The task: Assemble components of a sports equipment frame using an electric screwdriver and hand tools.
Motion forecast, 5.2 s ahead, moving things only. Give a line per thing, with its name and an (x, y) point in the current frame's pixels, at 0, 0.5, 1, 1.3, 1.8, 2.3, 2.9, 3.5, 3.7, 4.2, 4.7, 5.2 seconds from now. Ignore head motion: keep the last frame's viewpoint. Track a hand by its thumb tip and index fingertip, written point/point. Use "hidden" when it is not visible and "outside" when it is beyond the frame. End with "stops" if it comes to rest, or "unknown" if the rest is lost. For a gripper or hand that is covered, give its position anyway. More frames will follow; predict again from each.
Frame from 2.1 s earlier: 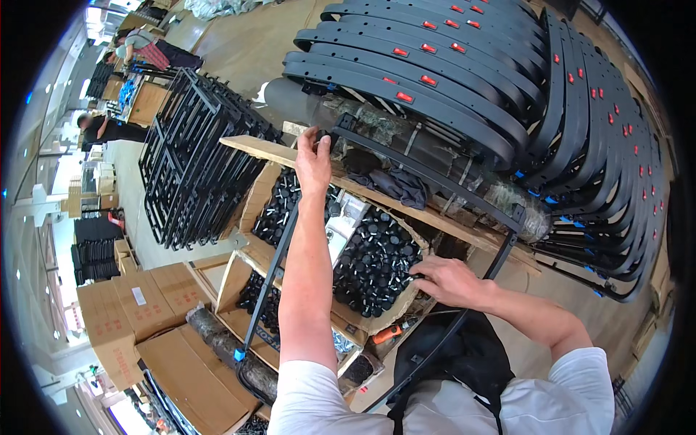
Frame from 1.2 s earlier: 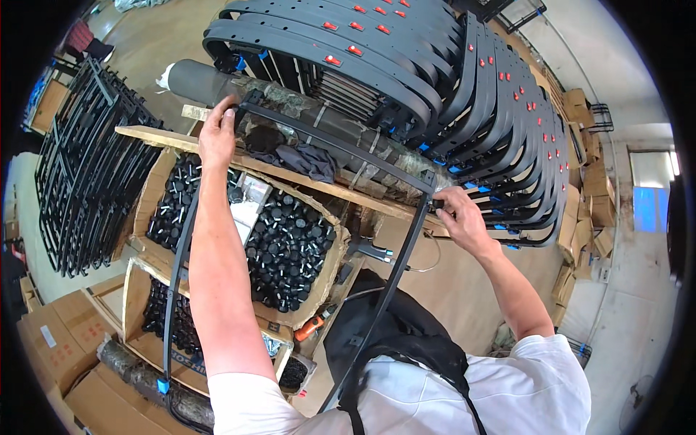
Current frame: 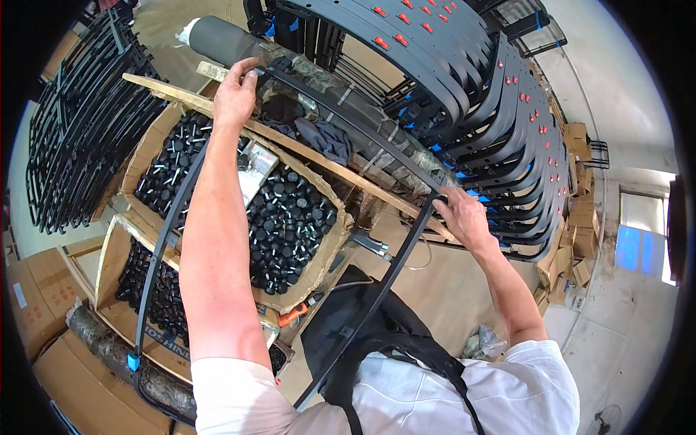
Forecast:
black tubular metal frame with blue clips: (171, 223) (171, 222) (168, 226) (168, 221) (187, 202) (187, 193) (164, 230) (177, 225) (175, 221) (170, 226) (172, 246) (172, 246)
black threaded foot knob: hidden hidden hidden hidden hidden hidden hidden hidden hidden (160, 157) (207, 324) (245, 344)
left hand: (259, 69)/(257, 61) (258, 75)/(258, 66) (260, 74)/(260, 61) (275, 76)/(258, 60) (167, 87)/(152, 90) (165, 103)/(154, 104) (181, 195)/(183, 203) (183, 183)/(183, 167) (188, 173)/(184, 154) (165, 155)/(158, 157) (211, 322)/(202, 310) (252, 348)/(242, 334)
right hand: (439, 204)/(444, 190) (444, 222)/(449, 206) (456, 220)/(457, 214) (446, 210)/(452, 203) (435, 202)/(449, 202) (432, 198)/(445, 201) (286, 58)/(291, 59) (285, 69)/(285, 64) (262, 73)/(283, 66) (254, 80)/(275, 74) (181, 188)/(172, 182) (187, 171)/(183, 163)

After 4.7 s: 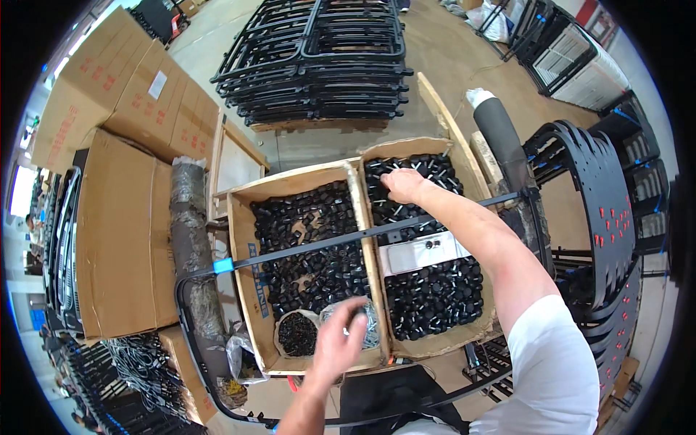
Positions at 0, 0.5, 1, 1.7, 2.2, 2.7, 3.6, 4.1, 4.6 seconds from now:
black tubular metal frame with blue clips: (364, 233) (364, 233) (364, 233) (364, 233) (354, 224) (350, 227) (339, 234) stops
black threaded foot knob: (357, 315) (355, 353) (348, 364) (351, 386) (350, 399) (401, 410) (412, 412) (419, 407) (424, 409)
black threaded foot knob: hidden hidden (405, 184) (373, 225) (369, 214) (356, 186) (359, 199) (365, 199) (399, 202)
left hand: (365, 318)/(362, 302) (360, 361)/(360, 344) (353, 373)/(353, 355) (354, 394)/(355, 376) (352, 409)/(353, 392) (401, 417)/(406, 402) (407, 414)/(416, 405) (419, 415)/(422, 407) (417, 416)/(424, 407)
right hand: (391, 197)/(387, 185) (404, 190)/(404, 182) (408, 191)/(408, 184) (381, 234)/(371, 219) (368, 221)/(381, 204) (349, 198)/(354, 182) (358, 206)/(367, 191) (357, 206)/(386, 199) (410, 215)/(411, 209)

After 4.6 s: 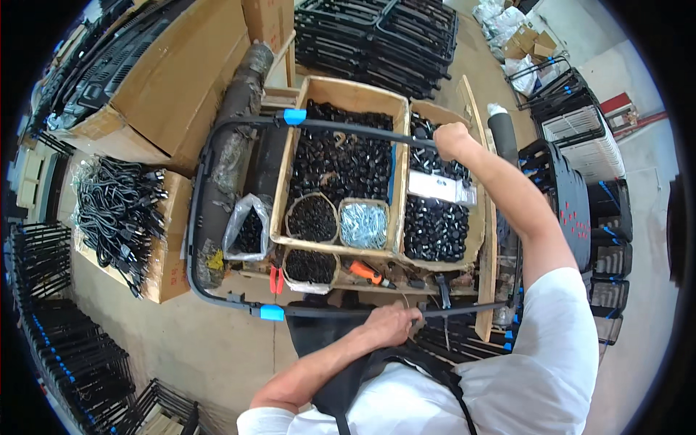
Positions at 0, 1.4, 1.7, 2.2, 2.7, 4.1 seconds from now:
black tubular metal frame with blue clips: (391, 136) (393, 137) (391, 141) (378, 132) (389, 144) (389, 144)
black threaded foot knob: (416, 321) (416, 323) (418, 327) (419, 316) hidden (421, 307)
black threaded foot knob: (438, 136) (423, 129) (424, 134) (416, 129) hidden hidden
left hand: (409, 327)/(416, 320) (409, 327)/(418, 316) (426, 323)/(423, 319) (415, 324)/(420, 311) (311, 261)/(304, 233) (203, 338)/(154, 268)
right hand: (444, 147)/(444, 145) (428, 135)/(430, 134) (432, 138)/(431, 136) (417, 140)/(421, 132) (407, 216)/(410, 207) (425, 313)/(429, 306)

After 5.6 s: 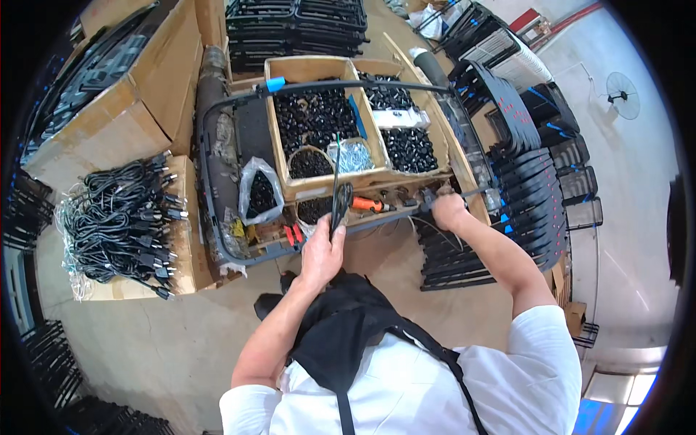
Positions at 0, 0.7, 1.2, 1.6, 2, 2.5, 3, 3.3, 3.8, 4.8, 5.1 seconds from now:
black threaded foot knob: (434, 207) (423, 208) (422, 206) (421, 204) (426, 208) (423, 207) (414, 208) (414, 210) (416, 205) hidden hidden
bundled black power cord: (340, 207) (332, 208) (338, 205) (335, 207) (340, 210) (338, 211) (331, 214) (337, 216) (338, 224) (395, 265) (446, 281)
left hand: (340, 230)/(331, 215) (336, 230)/(328, 222) (339, 229)/(330, 223) (337, 231)/(329, 223) (341, 233)/(334, 224) (337, 236)/(328, 226) (335, 238)/(327, 227) (334, 241)/(329, 227) (342, 248)/(342, 240) (374, 293)/(360, 280) (356, 303)/(348, 277)
right hand: (436, 214)/(436, 212) (422, 213)/(428, 210) (416, 202)/(426, 202) (419, 202)/(427, 198) (421, 208)/(428, 201) (416, 206)/(428, 201) (414, 206)/(425, 202) (415, 205)/(425, 202) (406, 200)/(420, 202) (452, 132)/(432, 134) (444, 249)/(425, 267)

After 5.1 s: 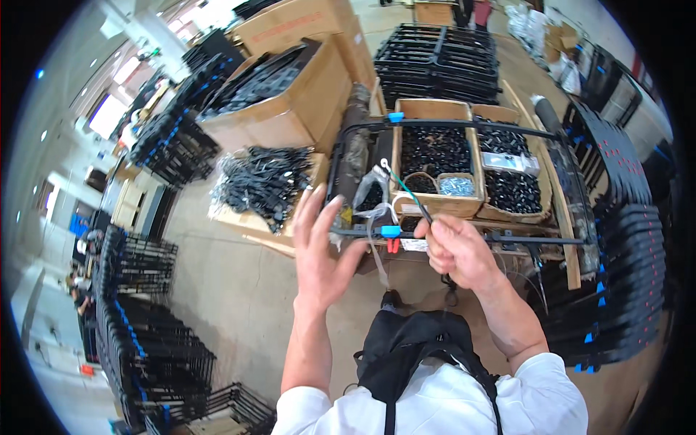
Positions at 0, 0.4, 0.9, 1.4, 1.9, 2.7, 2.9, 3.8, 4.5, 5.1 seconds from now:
bundled black power cord: (440, 256) (419, 260) (397, 292) (361, 277) (370, 274) (354, 269) (353, 270) (350, 279) (352, 251) (350, 249)
left hand: (363, 244)/(340, 198) (365, 227)/(366, 212) (360, 254)/(369, 250) (346, 257)/(351, 255) (358, 251)/(364, 254) (349, 251)/(354, 256) (349, 250)/(353, 256) (347, 279)/(351, 287) (356, 257)/(363, 261) (353, 251)/(357, 253)
right hand: (438, 221)/(421, 234) (430, 259)/(413, 274) (397, 289)/(392, 299) (365, 266)/(363, 282) (373, 263)/(369, 273) (361, 264)/(357, 277) (359, 266)/(355, 278) (362, 240)/(371, 245) (364, 184)/(360, 192) (344, 203)/(350, 210)

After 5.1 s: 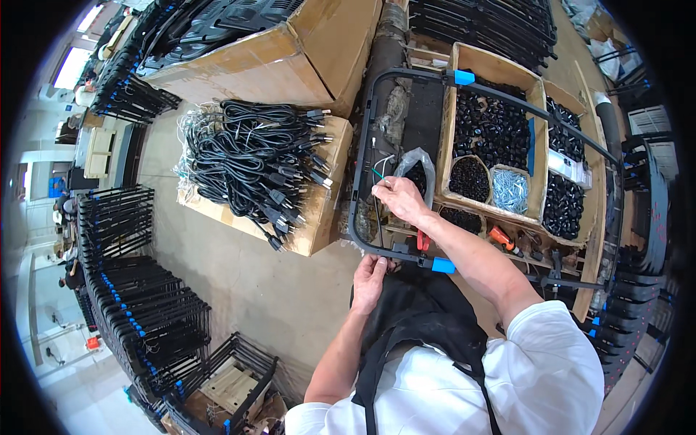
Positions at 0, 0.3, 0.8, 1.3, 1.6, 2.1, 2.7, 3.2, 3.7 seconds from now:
small black plastic cord clip: hidden hidden hidden (420, 179) (438, 229) (392, 259) (388, 258) (374, 255) (384, 253)
right hand: (375, 189)/(381, 195) (403, 177)/(399, 176) (408, 193)/(410, 194) (419, 184)/(424, 182) (435, 229)/(438, 223) (399, 259)/(396, 256) (394, 265)/(395, 254) (382, 261)/(382, 255) (385, 261)/(383, 254)

